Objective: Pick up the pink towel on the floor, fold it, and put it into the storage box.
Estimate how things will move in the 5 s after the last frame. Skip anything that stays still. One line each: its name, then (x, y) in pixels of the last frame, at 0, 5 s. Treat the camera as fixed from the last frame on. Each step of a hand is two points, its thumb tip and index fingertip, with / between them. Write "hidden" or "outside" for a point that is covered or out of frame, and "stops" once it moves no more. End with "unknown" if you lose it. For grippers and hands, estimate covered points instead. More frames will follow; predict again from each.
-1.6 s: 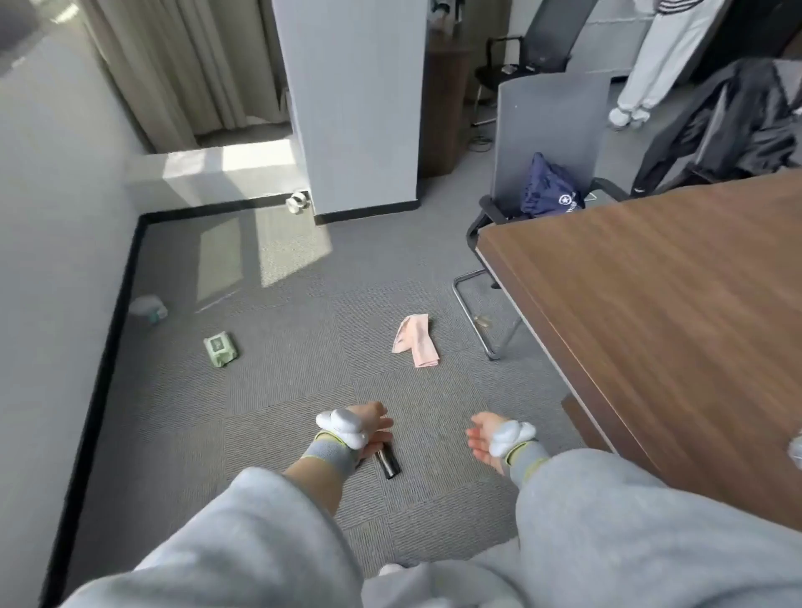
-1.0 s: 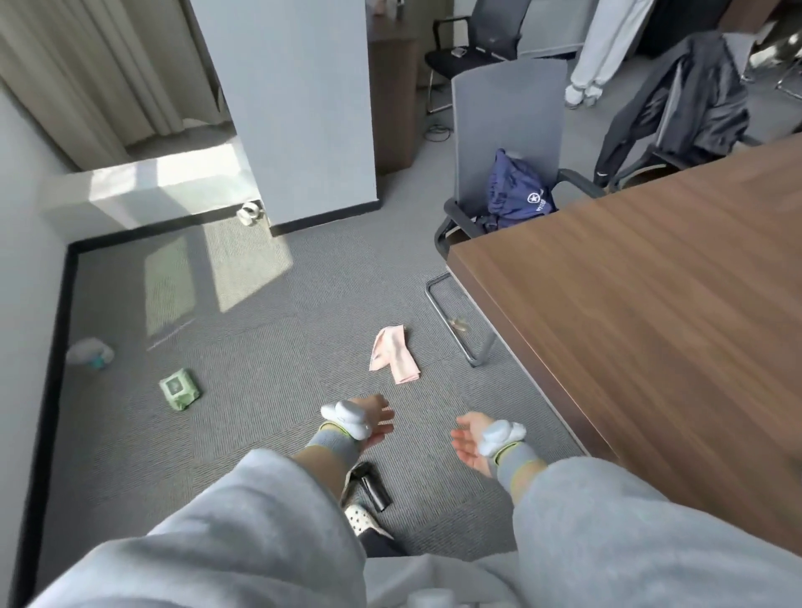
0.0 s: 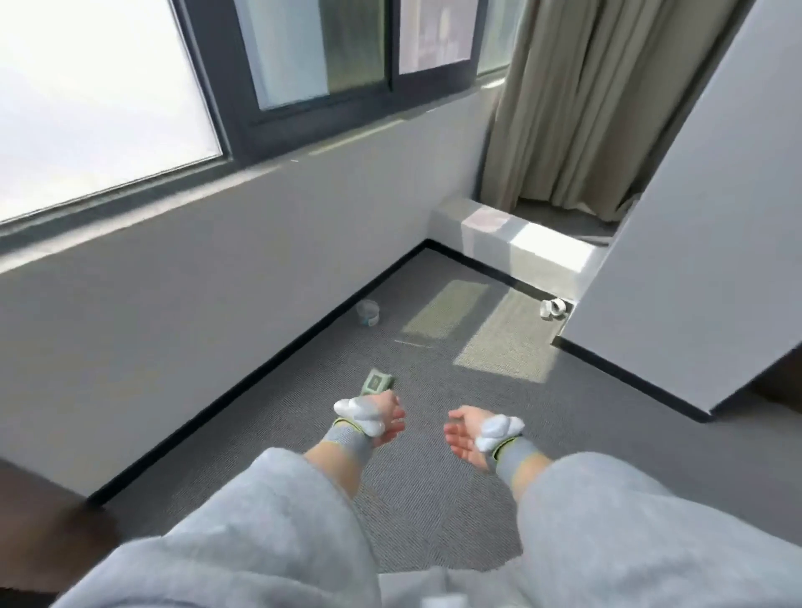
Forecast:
left hand: (397, 400)/(403, 403) (337, 556)/(319, 555)
right hand: (451, 416)/(447, 421) (359, 491)/(364, 493)

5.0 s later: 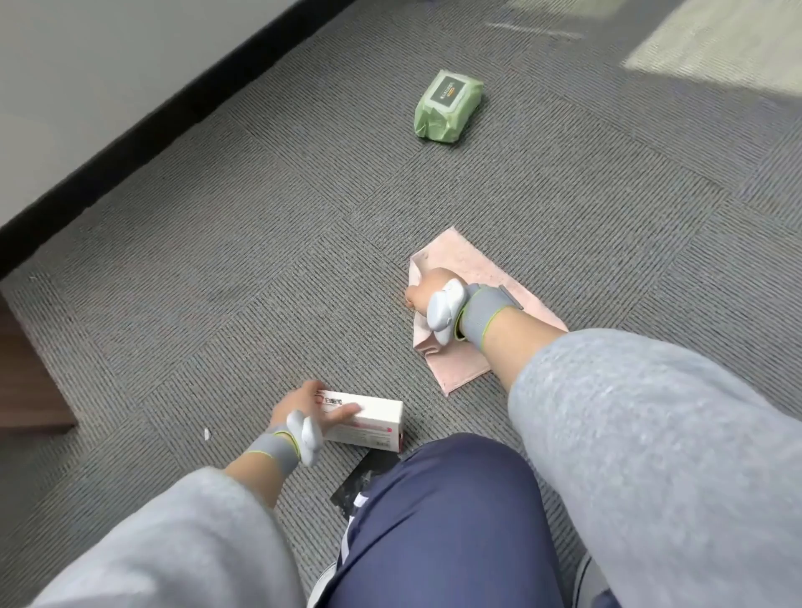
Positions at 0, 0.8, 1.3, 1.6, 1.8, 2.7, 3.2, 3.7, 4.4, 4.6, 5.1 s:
pink towel: (474, 301) (474, 315) (474, 325) (507, 280) (673, 114) hidden hidden hidden hidden hidden hidden
white and red marker box: (360, 420) (392, 329) (418, 267) (445, 195) hidden hidden hidden hidden hidden hidden hidden
left hand: (363, 406)/(330, 397) (372, 353)/(360, 344) (361, 283)/(365, 312) (356, 216)/(382, 251) unknown

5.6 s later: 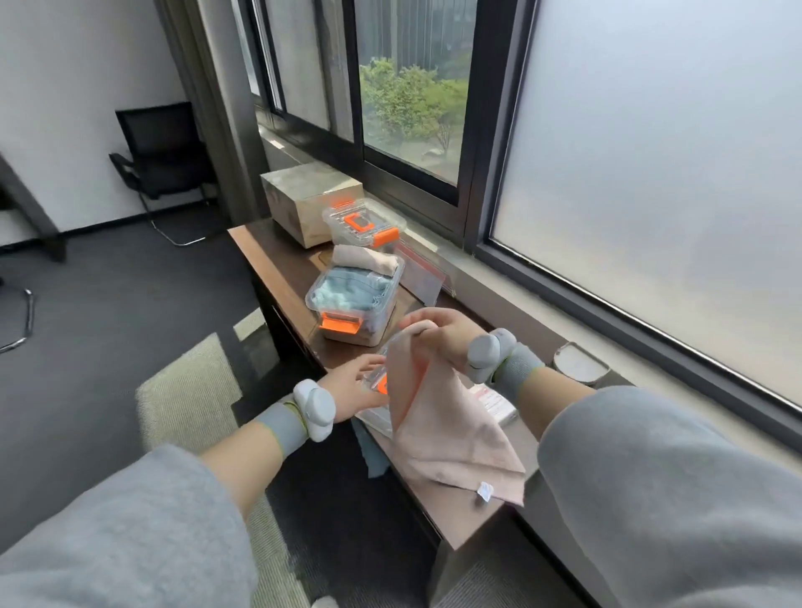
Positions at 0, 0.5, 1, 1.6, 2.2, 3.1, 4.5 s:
pink towel: (445, 424) (383, 357) (437, 267) (463, 306) (455, 360) (444, 424) (441, 423)
left hand: (392, 398)/(391, 363) (340, 334)/(328, 335) (390, 212)/(390, 212) (388, 244)/(384, 244) (376, 290)/(373, 285) (370, 393)/(373, 390) (378, 421)/(363, 423)
right hand: (415, 340)/(401, 330) (476, 286)/(458, 281) (554, 271)/(540, 256) (573, 260)/(575, 258) (553, 306)/(555, 301) (522, 407)/(518, 406) (510, 462)/(513, 464)

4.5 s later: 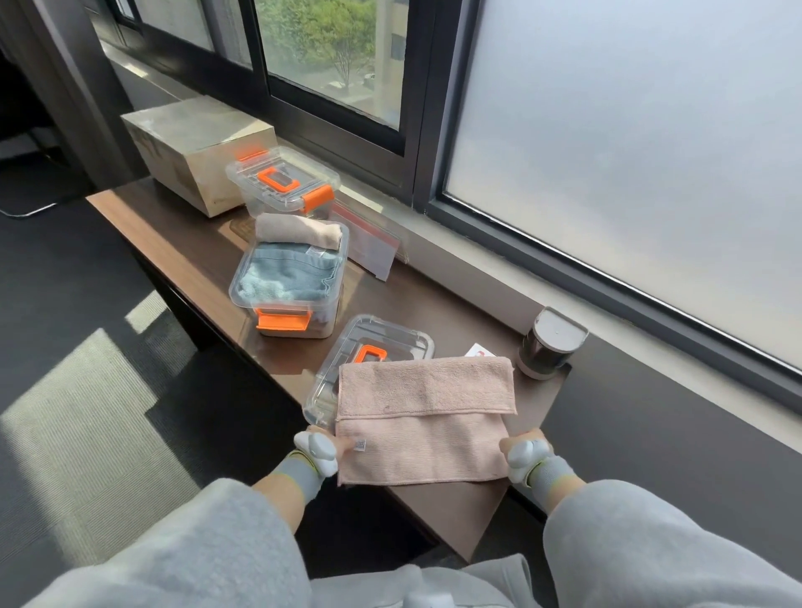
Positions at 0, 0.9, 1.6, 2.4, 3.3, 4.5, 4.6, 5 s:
pink towel: (426, 420) (430, 397) (421, 385) (424, 388) (427, 383) (378, 402) (377, 401) (377, 386)
left hand: (354, 432)/(333, 435) (354, 413)/(358, 422) (344, 398)/(337, 407) (342, 377)/(333, 387) (398, 377)/(401, 362) (383, 429)/(383, 443) (387, 431)/(387, 440) (387, 419)/(391, 422)
right hand: (506, 448)/(510, 451) (511, 420)/(503, 405) (493, 355)/(493, 361) (505, 374)/(505, 387) (489, 358)/(500, 341) (415, 394)/(416, 393) (411, 393)/(419, 395) (399, 365)/(412, 363)

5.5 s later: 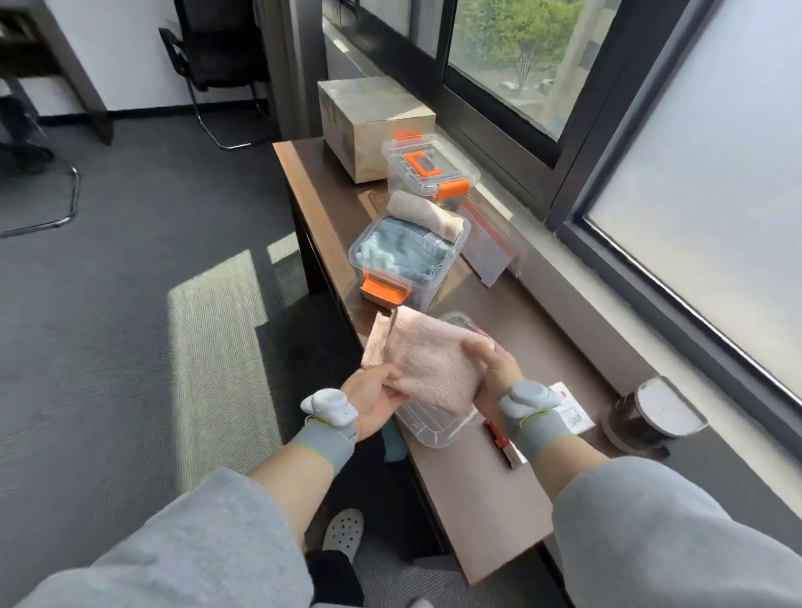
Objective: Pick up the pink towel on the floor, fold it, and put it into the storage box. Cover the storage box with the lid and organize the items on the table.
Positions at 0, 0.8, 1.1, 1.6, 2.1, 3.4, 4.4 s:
pink towel: (429, 360) (371, 277) (398, 254) (415, 247) (413, 249) (416, 250) (406, 244)
clear lid with orange handle: (436, 414) (436, 414) (436, 414) (436, 414) (436, 414) (436, 414) (461, 385)
left hand: (405, 373)/(411, 352) (344, 267)/(343, 241) (368, 239)/(360, 219) (387, 234)/(391, 211) (387, 232)/(397, 210) (380, 252)/(416, 240) (419, 336)/(408, 344)
right hand: (461, 340)/(460, 328) (391, 253)/(407, 259) (436, 263)/(459, 248) (445, 250)/(440, 252) (449, 250)/(432, 249) (428, 266)/(464, 252) (461, 405)/(490, 419)

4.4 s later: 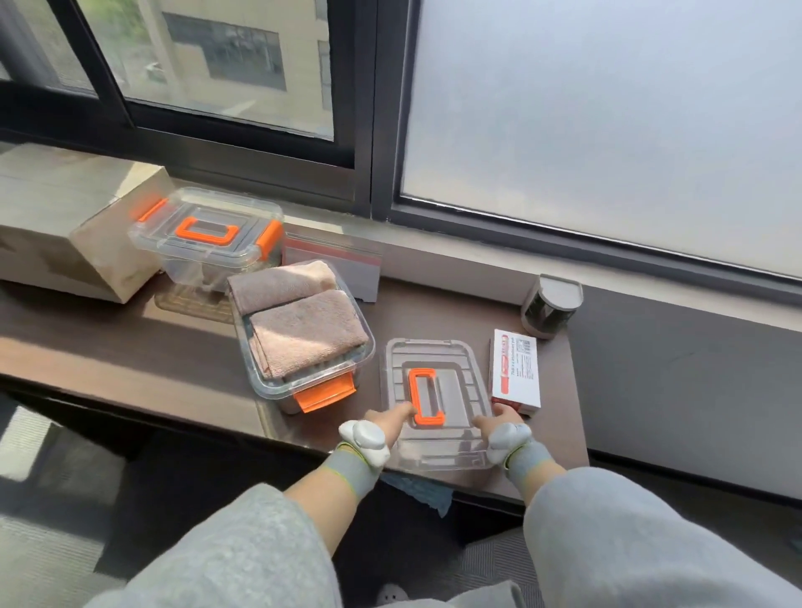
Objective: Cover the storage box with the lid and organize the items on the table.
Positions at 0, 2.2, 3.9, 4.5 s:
pink towel: (308, 332) (308, 332) (309, 341) (321, 350)
clear lid with orange handle: (434, 401) (314, 332) (317, 340) (330, 347)
clear storage box with orange latches: (301, 336) (301, 336) (300, 342) (313, 355)
left hand: (423, 407)/(394, 420) (255, 302)/(234, 283) (235, 326)/(232, 337) (247, 350)/(254, 353)
right hand: (474, 419)/(491, 405) (357, 299)/(360, 285) (336, 291)/(328, 284) (344, 293)/(339, 285)

